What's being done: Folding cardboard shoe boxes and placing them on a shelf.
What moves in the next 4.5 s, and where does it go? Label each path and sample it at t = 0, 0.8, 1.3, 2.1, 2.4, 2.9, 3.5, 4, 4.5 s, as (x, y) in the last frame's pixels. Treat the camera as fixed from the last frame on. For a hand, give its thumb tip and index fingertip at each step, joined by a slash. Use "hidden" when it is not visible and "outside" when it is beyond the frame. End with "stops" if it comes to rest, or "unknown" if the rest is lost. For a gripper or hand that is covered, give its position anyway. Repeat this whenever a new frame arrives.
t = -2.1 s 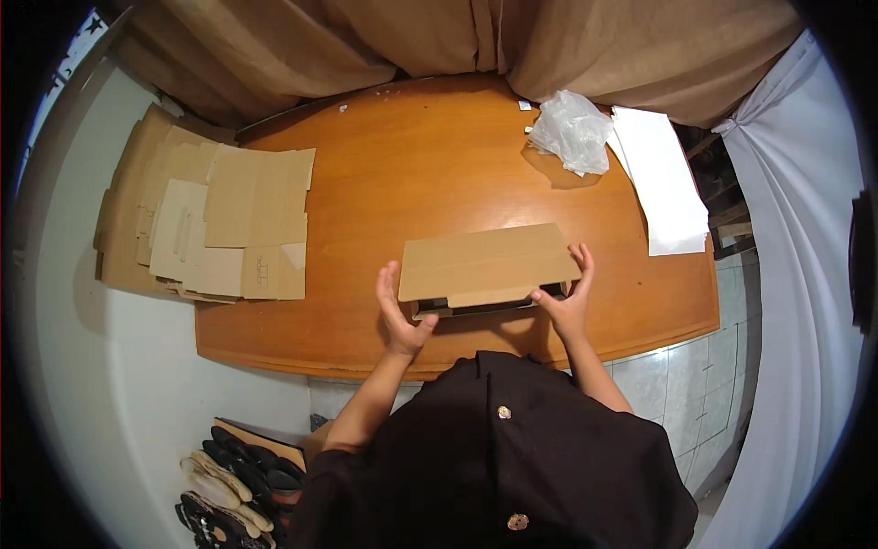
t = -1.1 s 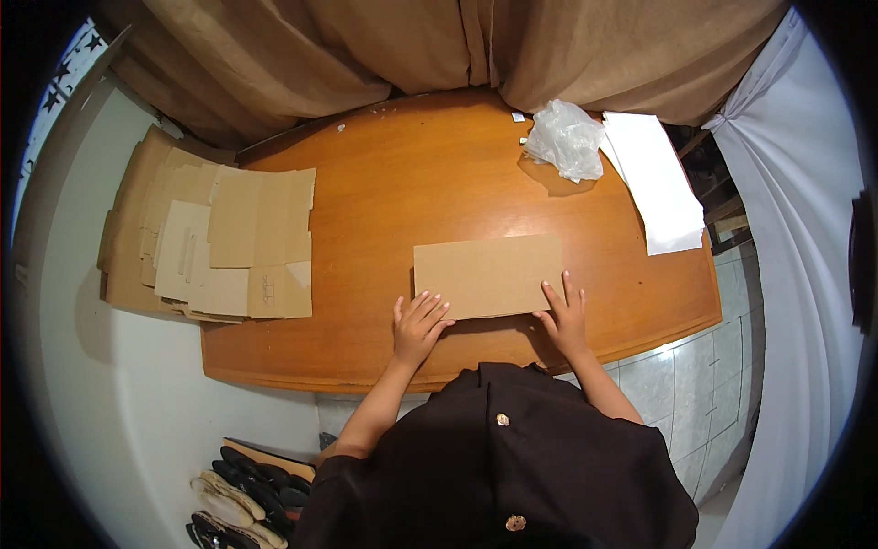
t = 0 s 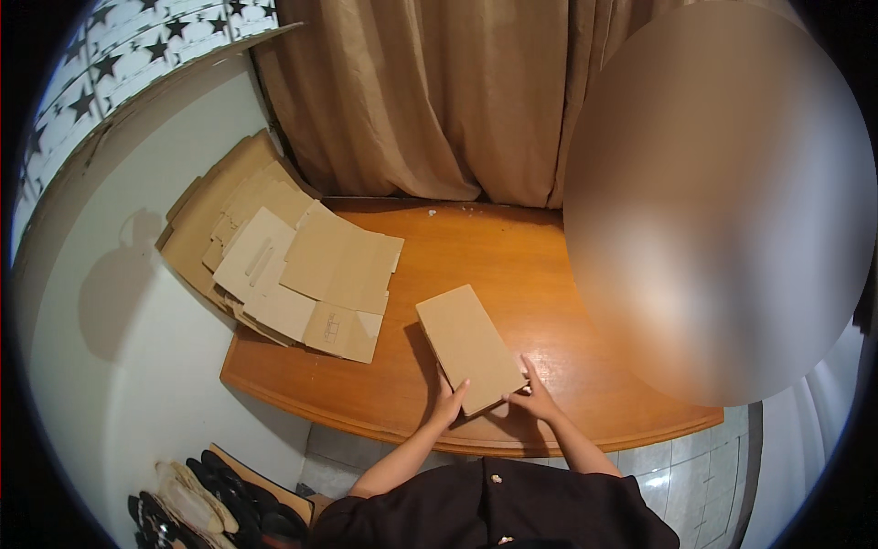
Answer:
closed brown cardboard shoe box: (469, 349) (406, 532) hidden hidden hidden hidden hidden hidden hidden
left hand: (468, 382)/(443, 360) outside/(361, 529) unknown
right hand: (507, 394)/(522, 361) outside/(476, 501) outside unknown

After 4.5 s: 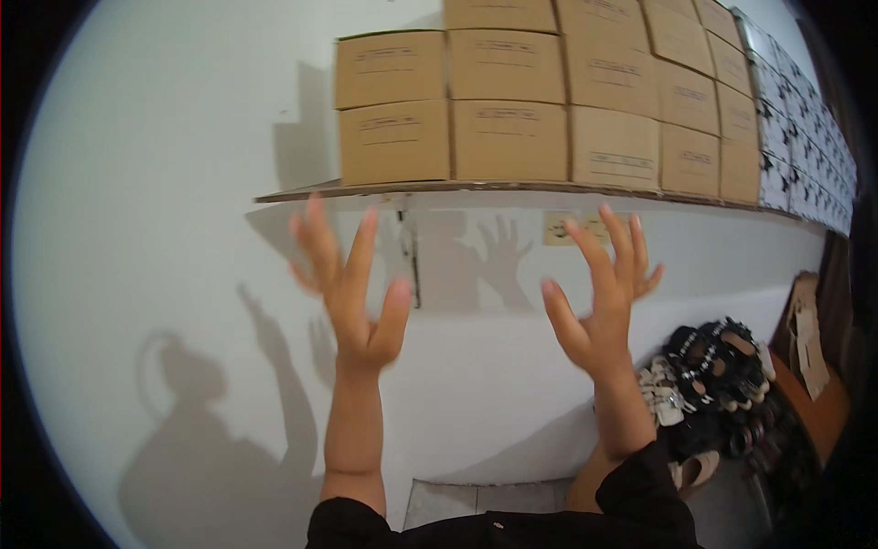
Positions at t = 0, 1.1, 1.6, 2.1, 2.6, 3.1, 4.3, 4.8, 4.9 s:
left hand: (397, 283)/(368, 214) (742, 475)/(750, 464) (786, 416)/(789, 409) (806, 390)/(810, 377) (795, 408)/(797, 396) (791, 407)/(798, 403) (835, 344)/(836, 346) (833, 343)/(839, 342) (831, 350)/(833, 354)

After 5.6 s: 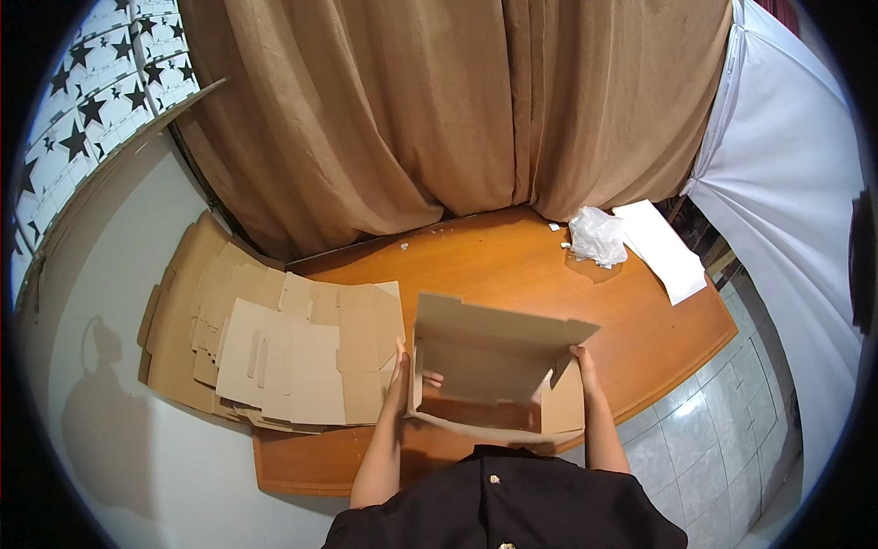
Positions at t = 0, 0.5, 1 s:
left hand: (406, 353)/(407, 342) (429, 382)/(431, 375) (431, 368)/(442, 365)
right hand: (574, 347)/(556, 347) (548, 360)/(548, 346) (550, 358)/(551, 344)

